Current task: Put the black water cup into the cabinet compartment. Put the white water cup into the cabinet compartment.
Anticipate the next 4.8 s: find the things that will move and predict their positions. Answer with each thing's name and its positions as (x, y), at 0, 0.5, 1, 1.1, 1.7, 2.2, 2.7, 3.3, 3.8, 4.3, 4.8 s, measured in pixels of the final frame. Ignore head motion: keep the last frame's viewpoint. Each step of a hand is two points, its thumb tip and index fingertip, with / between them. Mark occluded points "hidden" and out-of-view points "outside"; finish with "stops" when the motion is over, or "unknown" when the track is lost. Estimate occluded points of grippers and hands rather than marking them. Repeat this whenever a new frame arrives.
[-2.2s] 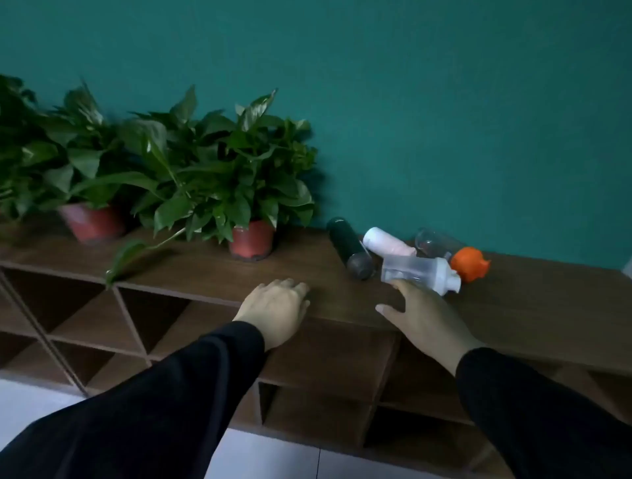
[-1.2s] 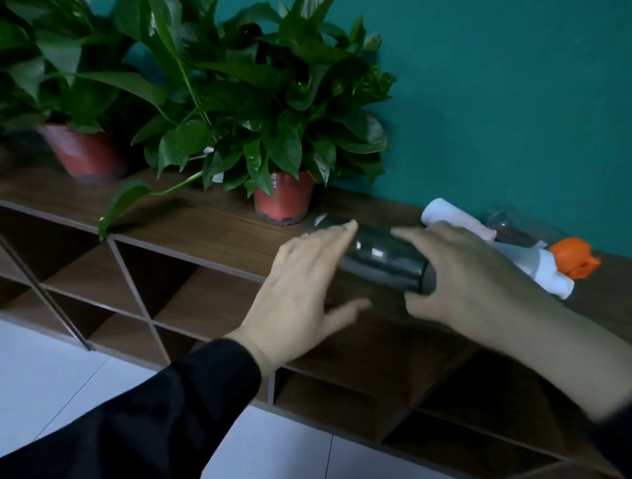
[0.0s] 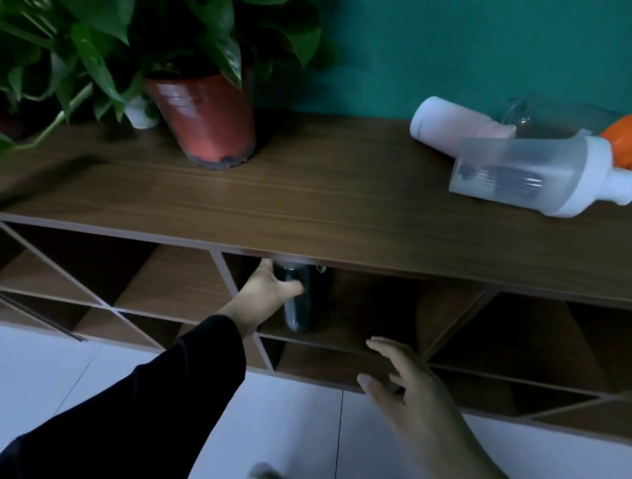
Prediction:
black water cup with grey lid: (296, 294) (306, 290) (318, 292) (303, 292) (290, 282) (292, 283) stops
frosted shaker cup with white lid: (538, 176) (538, 176) (538, 176) (538, 176) (538, 176) (538, 176) (540, 171) (505, 179) (429, 328) (371, 356) (359, 309)
left hand: (303, 288)/(293, 272) (302, 284)/(286, 255) (335, 268)/(323, 263) (321, 273)/(306, 267) (311, 283)/(283, 258) (302, 297)/(276, 287) (370, 236)/(357, 207) (358, 245)/(342, 219) (317, 299)/(381, 324) (321, 339)/(328, 342) (345, 335)/(337, 295)

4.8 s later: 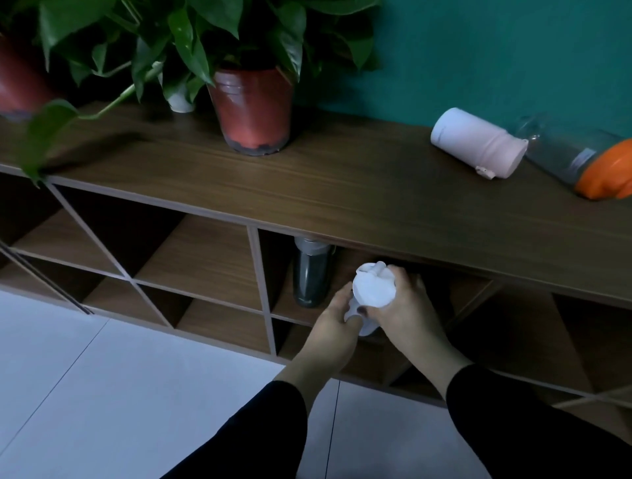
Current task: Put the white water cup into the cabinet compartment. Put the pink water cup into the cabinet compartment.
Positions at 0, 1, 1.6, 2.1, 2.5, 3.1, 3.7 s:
frosted shaker cup with white lid: (370, 296) (385, 288) stops
pink water cup: (479, 143) (479, 143) (476, 141) (536, 161) (631, 432) (481, 328) (480, 317)
left hand: (359, 316)/(352, 281) (374, 249)/(388, 259) (381, 210)/(374, 186) (411, 207)/(404, 186) (475, 322)/(471, 316) (429, 312)/(416, 293) (425, 303)/(413, 284)
right hand: (359, 310)/(384, 269) (535, 231)/(523, 246) (479, 135)/(507, 147) (550, 193)/(587, 125) outside (474, 327)/(491, 304) (473, 321)/(502, 293)

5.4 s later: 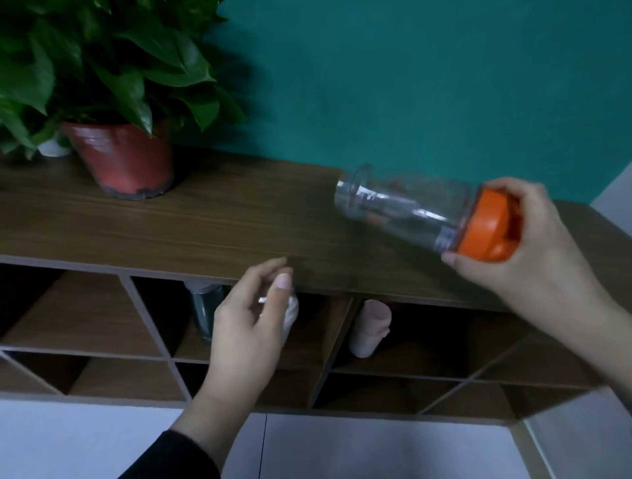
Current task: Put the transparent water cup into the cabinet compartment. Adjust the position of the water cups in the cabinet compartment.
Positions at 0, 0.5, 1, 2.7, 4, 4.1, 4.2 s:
transparent cup with orange lid: (427, 212) (424, 425) (448, 381) (427, 328) (432, 331) stops
left hand: (283, 276)/(290, 259) (355, 391)/(386, 424) (391, 380)/(390, 399) (428, 351)/(414, 331) (378, 356)/(368, 336) (366, 359)/(365, 337) (364, 352)/(364, 339)
right hand: (446, 257)/(488, 185) outside (425, 396)/(480, 362) (440, 353)/(446, 334) (380, 347)/(383, 320) (382, 346)/(383, 321) (383, 347)/(386, 324)

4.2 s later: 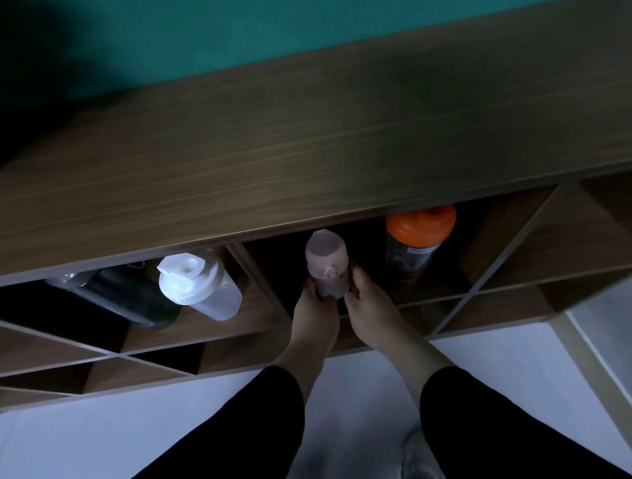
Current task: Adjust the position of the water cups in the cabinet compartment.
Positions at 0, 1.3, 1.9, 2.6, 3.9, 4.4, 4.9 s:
frosted shaker cup with white lid: (200, 285) (201, 284) (215, 284) stops
left hand: (323, 296)/(325, 280) (199, 300)/(188, 277) (211, 299)/(203, 274) (100, 324)/(95, 306) (129, 326)/(113, 300) (130, 325)/(119, 300) (133, 325)/(120, 298)
right hand: (342, 286)/(346, 255) (218, 304)/(228, 263) (229, 311)/(238, 271) (149, 333)/(155, 295) (144, 328)/(156, 288) (143, 329)/(159, 286) (138, 331)/(153, 286)

